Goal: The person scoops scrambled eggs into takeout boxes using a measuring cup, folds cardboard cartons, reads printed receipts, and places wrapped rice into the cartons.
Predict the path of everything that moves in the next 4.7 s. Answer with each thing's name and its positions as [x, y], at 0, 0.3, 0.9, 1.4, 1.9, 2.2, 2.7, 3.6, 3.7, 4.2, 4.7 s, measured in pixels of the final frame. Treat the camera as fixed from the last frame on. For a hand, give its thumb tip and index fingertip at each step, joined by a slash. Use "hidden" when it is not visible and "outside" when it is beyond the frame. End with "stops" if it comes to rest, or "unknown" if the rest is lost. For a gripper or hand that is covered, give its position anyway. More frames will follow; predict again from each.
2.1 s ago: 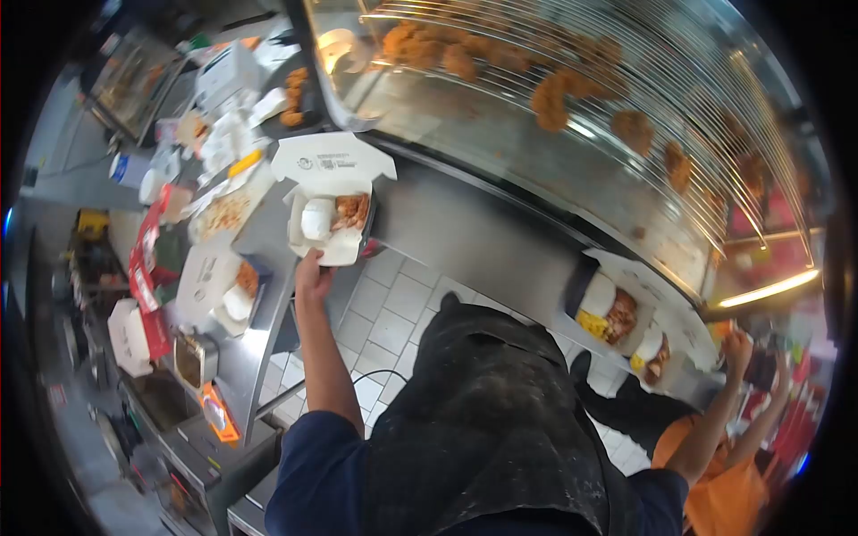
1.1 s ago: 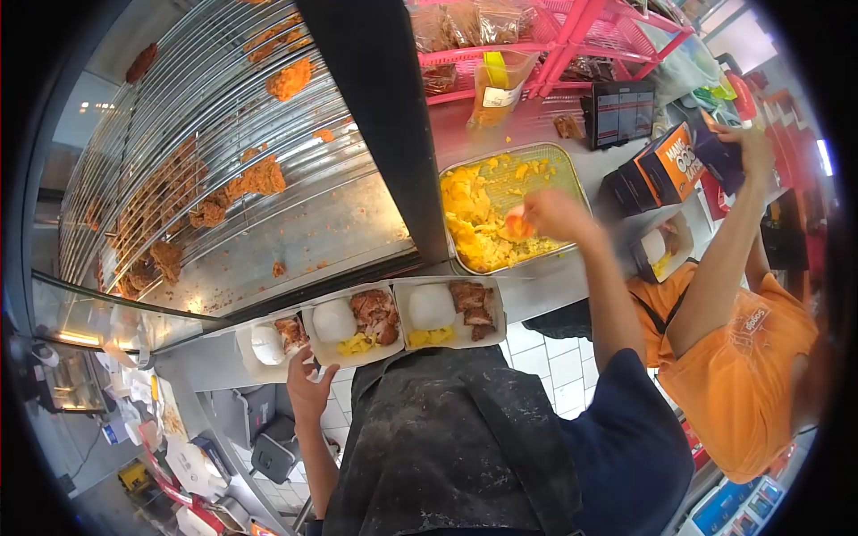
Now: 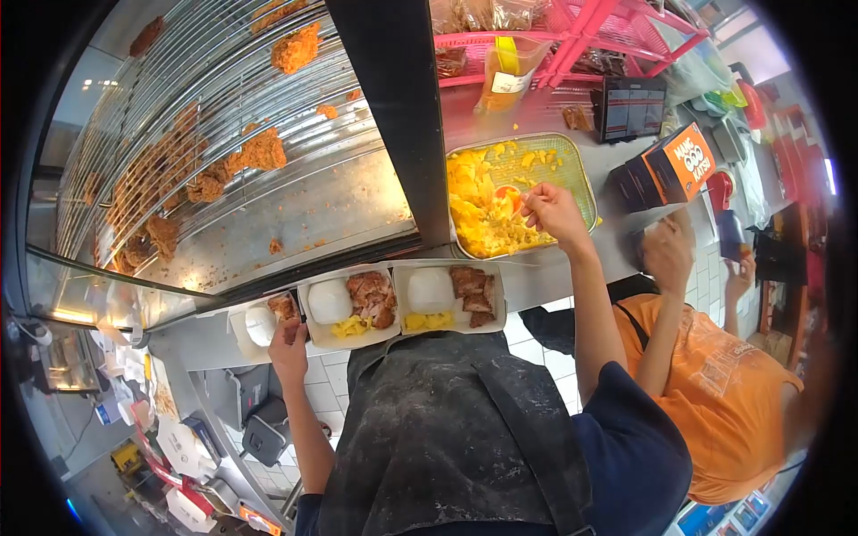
takeout box with rice and chopped chicken: [265, 324] [264, 325] [264, 324] [268, 324] [283, 320] [276, 322] stops
takeout box with rice and breaded cutlet: [196, 445] [196, 445] [196, 445] [196, 445] [196, 445] [196, 445] [196, 445] [196, 445] [196, 445] [197, 435] [195, 379]
orange measuring cup: [508, 200] [485, 205] [491, 212] [529, 195] [270, 340] [269, 331] [263, 342] [266, 341] [259, 352] [219, 381] [213, 390]
left hand: [303, 323]/[300, 321] [302, 321]/[299, 316] [304, 320]/[301, 314] [283, 324]/[280, 314] [254, 342]/[227, 313] [244, 336]/[213, 317] [261, 360]/[228, 329] [262, 362]/[218, 340] [227, 370]/[210, 368] [208, 453]/[211, 452] [188, 403]/[191, 397]
right hand: [524, 193]/[526, 201] [494, 203]/[502, 204] [493, 201]/[496, 210] [557, 205]/[549, 203] [284, 356]/[285, 356] [275, 345]/[280, 343] [272, 354]/[275, 351] [272, 338]/[276, 343] [261, 347]/[267, 352] [212, 372]/[218, 374] [209, 383]/[216, 386]

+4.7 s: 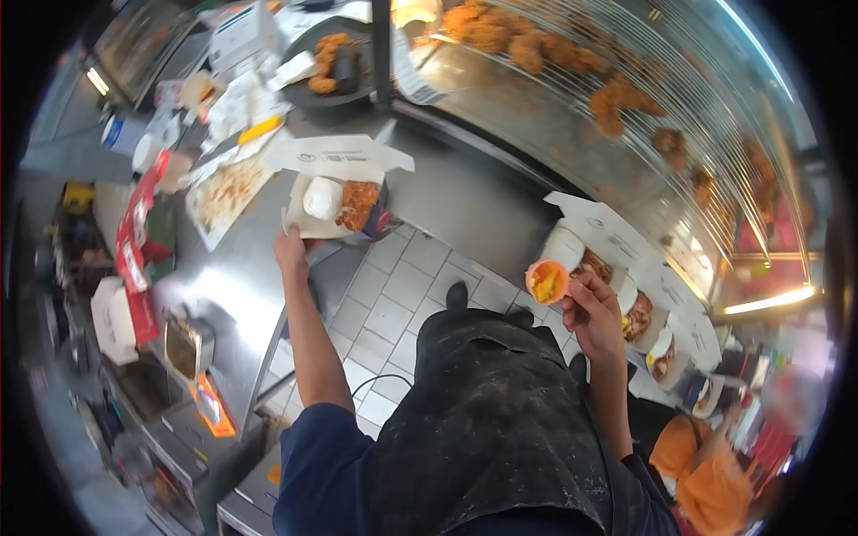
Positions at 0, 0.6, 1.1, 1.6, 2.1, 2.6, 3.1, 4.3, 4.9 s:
takeout box with rice and breaded cutlet: [338, 205] [510, 220] [512, 225] [487, 218] [464, 217] [462, 218] [471, 216] [469, 216] [479, 220]
orange measuring cup: [546, 281] [524, 222] [615, 249] [769, 360] [743, 340] [717, 324] [741, 340] [709, 326] [715, 333]
left hand: [297, 221]/[303, 217] [464, 200]/[455, 197] [452, 204]/[453, 193] [473, 195]/[466, 199] [467, 202]/[455, 202] stops
right hand: [581, 279]/[574, 287] [534, 246]/[537, 243] [615, 279]/[619, 276] [760, 368]/[758, 366] [710, 342]/[708, 343] [725, 331]/[721, 331] [748, 352]/[744, 350] [717, 332]/[712, 332] [724, 339]/[720, 340]

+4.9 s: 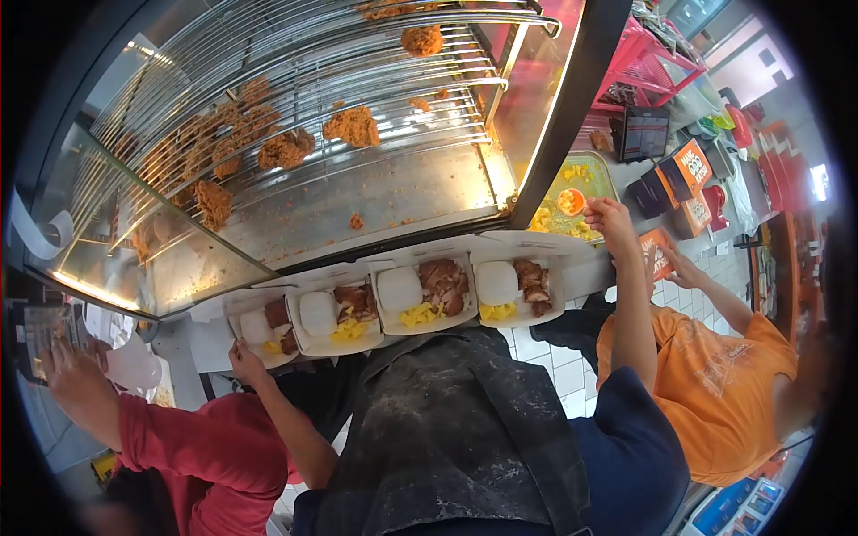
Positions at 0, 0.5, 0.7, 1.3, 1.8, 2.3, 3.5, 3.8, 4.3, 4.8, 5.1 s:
takeout box with rice and breaded cutlet: [265, 330] [265, 331] [264, 332] [266, 332] [266, 333] [265, 333] [256, 344] stops
orange measuring cup: [570, 202] [548, 216] [556, 208] [547, 200] [548, 199] [579, 185] [273, 329] [235, 349] [253, 358] [253, 348] [264, 349]
right hand: [589, 198]/[585, 203] [557, 201]/[558, 208] [576, 199]/[573, 204] [551, 180]/[550, 187] [551, 178]/[550, 184] [607, 186]/[599, 187] [294, 318]/[295, 321] [264, 358]/[261, 356] [265, 361]/[267, 360] [279, 356]/[282, 354] [307, 352]/[302, 352]

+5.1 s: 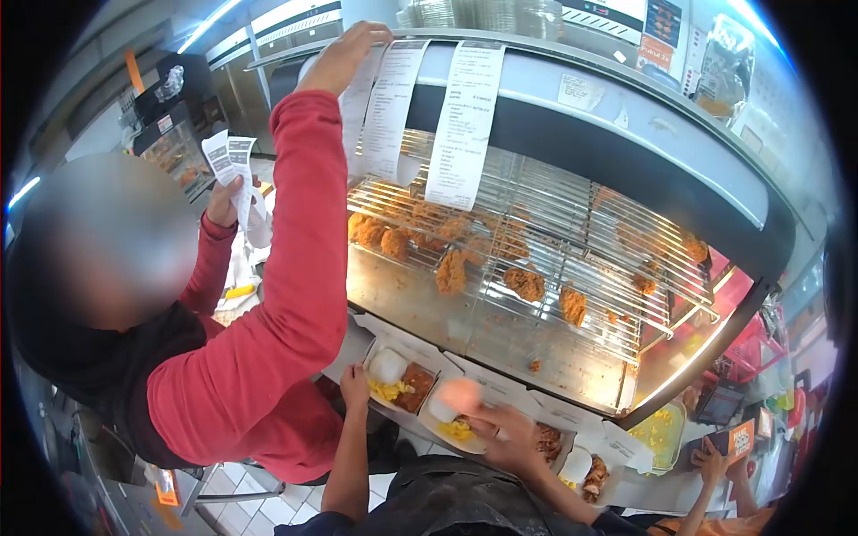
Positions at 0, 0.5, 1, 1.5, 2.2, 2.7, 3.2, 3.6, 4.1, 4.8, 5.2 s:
takeout box with rice and chopped chicken: [453, 418] [453, 418] [508, 442] [532, 455] [575, 468] [575, 468] [583, 471] [600, 479] hidden hidden hidden
takeout box with rice and breaded cutlet: [399, 379] [427, 394] [449, 411] [476, 424] [527, 442] [527, 442] [531, 446] [550, 453] stops
takeout box with rice, chicken and egg: [543, 444] [543, 444] [570, 466] [588, 475] [622, 488] [625, 486] [633, 488] [645, 492] hidden hidden hidden
takeout box with rice, chicken and egg: [585, 474] [585, 474] [622, 487] [636, 491] [669, 500] [669, 500] [669, 501] [676, 503] hidden hidden hidden
orange measuring cup: [460, 395] [659, 438] [659, 438] [659, 438] [659, 438] [659, 438] [659, 438] [659, 438] hidden hidden hidden
left hand: [357, 359]/[359, 362] [383, 374]/[384, 377] [410, 391]/[405, 389] [437, 405]/[432, 402] [479, 385]/[473, 377] [467, 315]/[459, 324] [504, 427]/[500, 423] [524, 438]/[519, 430] [481, 448]/[480, 449] [335, 449]/[333, 453] [293, 508]/[304, 512]
right hand: [484, 419]/[483, 416] [697, 417]/[699, 419] [578, 515]/[589, 505] [594, 488]/[592, 493] [624, 497]/[620, 497] [593, 496]/[587, 499] [604, 490]/[597, 492] [623, 498]/[612, 499] [579, 457]/[565, 459] [383, 408]/[390, 413] [394, 439]/[401, 442]

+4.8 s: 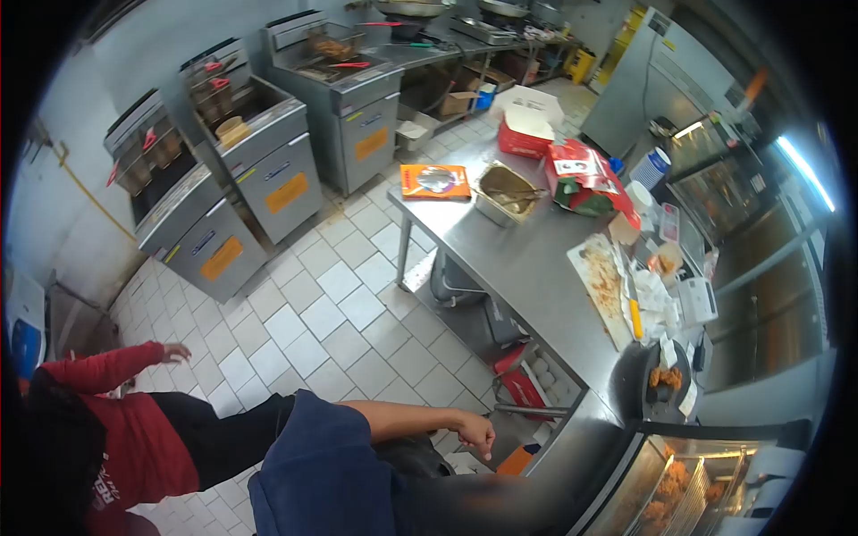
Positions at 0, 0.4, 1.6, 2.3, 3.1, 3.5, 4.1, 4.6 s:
left hand: [487, 457]/[481, 448] [419, 392]/[408, 392] [261, 283]/[264, 288] [282, 174]/[281, 185] [269, 213]/[273, 227] [213, 229]/[198, 260] [295, 440]/[323, 455] [420, 430]/[413, 411]
right hand: [504, 478]/[493, 476] [463, 470]/[455, 470] [344, 62]/[351, 62] [353, 79]/[363, 74] [373, 90]/[382, 91] [191, 222]/[209, 259] [279, 436]/[308, 433] outside/[372, 531]

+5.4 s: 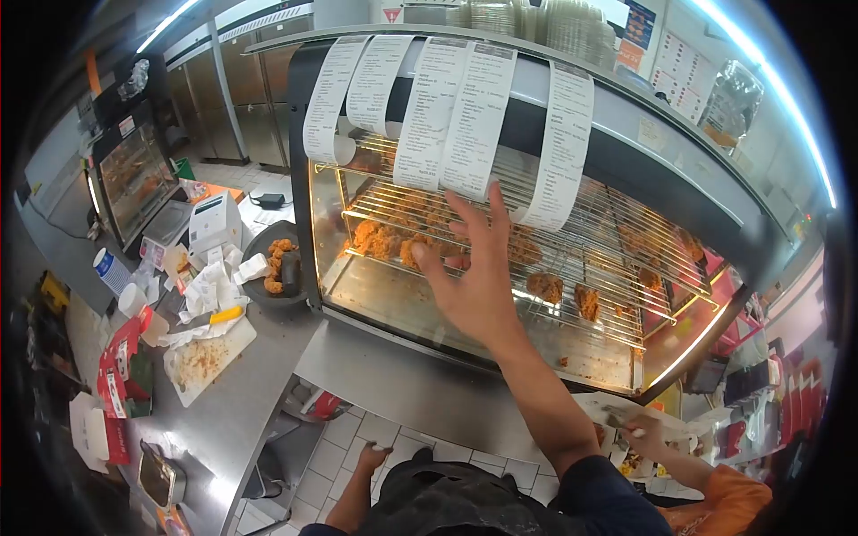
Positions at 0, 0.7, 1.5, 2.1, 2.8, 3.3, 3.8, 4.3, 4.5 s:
long printed receipt: [479, 121] [407, 430] outside hidden [86, 448] [69, 457] hidden hidden hidden
stack of red cardboard cartons: [101, 433] [101, 433] [101, 433] [102, 442] [108, 441] [99, 433] [88, 446] [68, 426] [109, 426]
red cardboard carton: hidden hidden hidden hidden [99, 468] [92, 463] [75, 473] [105, 468] [102, 456]
left hand: [393, 448]/[374, 444] [373, 434]/[391, 412] [157, 531]/[150, 512] [88, 490]/[88, 489] [78, 446]/[84, 443] [76, 443]/[79, 447] [64, 451]/[64, 452] [98, 463]/[94, 464] [79, 454]/[73, 451]
right hand: [428, 253]/[448, 204] [427, 459]/[424, 448] [318, 501]/[319, 490] [78, 438]/[66, 433] [84, 431]/[77, 434] [70, 431]/[70, 432] [55, 434]/[55, 435] unknown

